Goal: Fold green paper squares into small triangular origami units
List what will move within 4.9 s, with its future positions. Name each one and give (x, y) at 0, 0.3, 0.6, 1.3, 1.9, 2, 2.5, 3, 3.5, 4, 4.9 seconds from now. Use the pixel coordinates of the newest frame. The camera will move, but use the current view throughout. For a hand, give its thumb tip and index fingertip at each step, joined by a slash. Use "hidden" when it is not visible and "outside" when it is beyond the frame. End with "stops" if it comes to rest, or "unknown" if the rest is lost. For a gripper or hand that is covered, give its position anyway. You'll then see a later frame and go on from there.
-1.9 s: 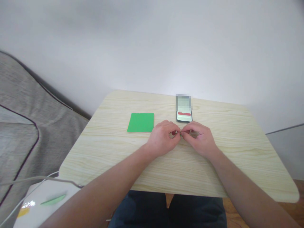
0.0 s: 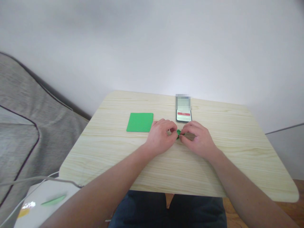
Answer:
right hand: (183, 136)/(181, 135) (183, 136)/(180, 134) (182, 136)/(181, 135) (182, 135)/(181, 135) (182, 135)/(181, 136) (181, 135)/(181, 136) (182, 133)/(181, 133) (184, 129)/(184, 127) (183, 133)/(185, 127) (183, 132)/(185, 128) (182, 133)/(183, 130)

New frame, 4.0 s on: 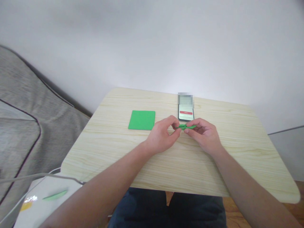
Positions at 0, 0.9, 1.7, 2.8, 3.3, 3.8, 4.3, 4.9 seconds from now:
right hand: (186, 131)/(187, 126) (184, 131)/(185, 129) (185, 132)/(188, 127) (184, 132)/(186, 132) (185, 131)/(186, 131) (185, 132)/(185, 131) (185, 131)/(187, 134) (186, 131)/(188, 134)

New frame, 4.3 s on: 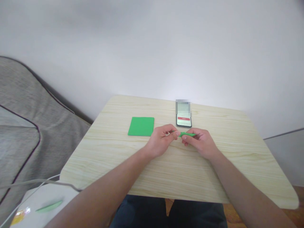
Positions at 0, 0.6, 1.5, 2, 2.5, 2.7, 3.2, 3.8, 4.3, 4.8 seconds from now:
left hand: (181, 132)/(178, 138) (180, 131)/(177, 136) (181, 131)/(177, 133) (181, 132)/(178, 134) (180, 132)/(178, 134) (181, 132)/(177, 135) (179, 132)/(178, 127) (179, 134)/(177, 137) (179, 134)/(179, 136) (179, 135)/(179, 135)
right hand: (183, 137)/(184, 140) (183, 137)/(185, 139) (184, 136)/(184, 139) (188, 130)/(186, 137) (189, 130)/(185, 137) (190, 129)/(185, 137) (184, 134)/(183, 134) (183, 136)/(183, 133) stops

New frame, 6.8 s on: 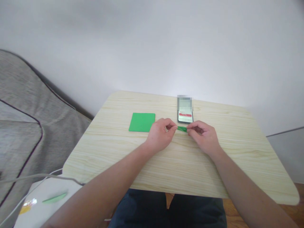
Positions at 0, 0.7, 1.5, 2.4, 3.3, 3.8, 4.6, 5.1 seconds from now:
folded green origami unit: (182, 129) (182, 135) (184, 135) (184, 136) (184, 133) stops
left hand: (175, 127)/(176, 129) (176, 134)/(180, 135) (176, 135)/(181, 137) (177, 134)/(182, 136) (179, 134)/(182, 137) (179, 134)/(182, 135) (176, 135)/(180, 135) (176, 135)/(181, 135)
right hand: (188, 130)/(188, 129) (188, 135)/(184, 134) (186, 133)/(185, 132) (186, 133)/(185, 131) (186, 132)/(187, 129) (185, 132)/(184, 132) (185, 134)/(183, 134) (185, 134)/(184, 134)

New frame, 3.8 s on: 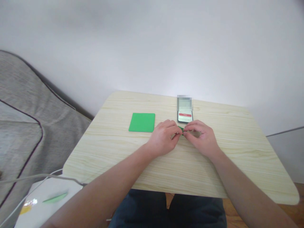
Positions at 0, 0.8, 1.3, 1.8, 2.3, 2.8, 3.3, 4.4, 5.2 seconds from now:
folded green origami unit: (182, 130) (183, 133) (183, 132) (183, 131) (184, 131) (184, 131) (184, 129) (214, 112) (218, 104)
left hand: (179, 134)/(182, 135) (176, 135)/(180, 135) (176, 135)/(180, 135) (177, 134)/(181, 135) (177, 134)/(181, 135) (176, 134)/(181, 135) (177, 133)/(180, 135) (176, 133)/(181, 129) (178, 135)/(182, 132)
right hand: (185, 132)/(184, 132) (184, 135)/(183, 134) (185, 134)/(184, 134) (185, 134)/(184, 133) (185, 134)/(184, 133) (183, 134)/(183, 133) (187, 132)/(186, 130) (221, 114)/(220, 114) (223, 104)/(222, 105)

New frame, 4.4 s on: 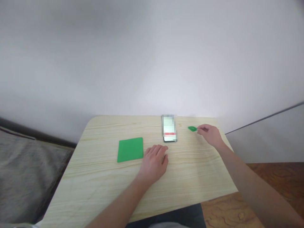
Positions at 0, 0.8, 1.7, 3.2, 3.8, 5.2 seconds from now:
folded green origami unit: (193, 129) (196, 118) (204, 118) (194, 118) stops
left hand: (165, 155)/(169, 150) (166, 156)/(170, 153) (167, 158)/(171, 155) (162, 155)/(166, 152) (135, 157)/(135, 150) (134, 154)/(135, 154)
right hand: (199, 130)/(198, 129) (199, 118)/(198, 118) (209, 118)/(208, 118) (199, 118)/(200, 117) (197, 128)/(197, 127) (146, 153)/(145, 151)

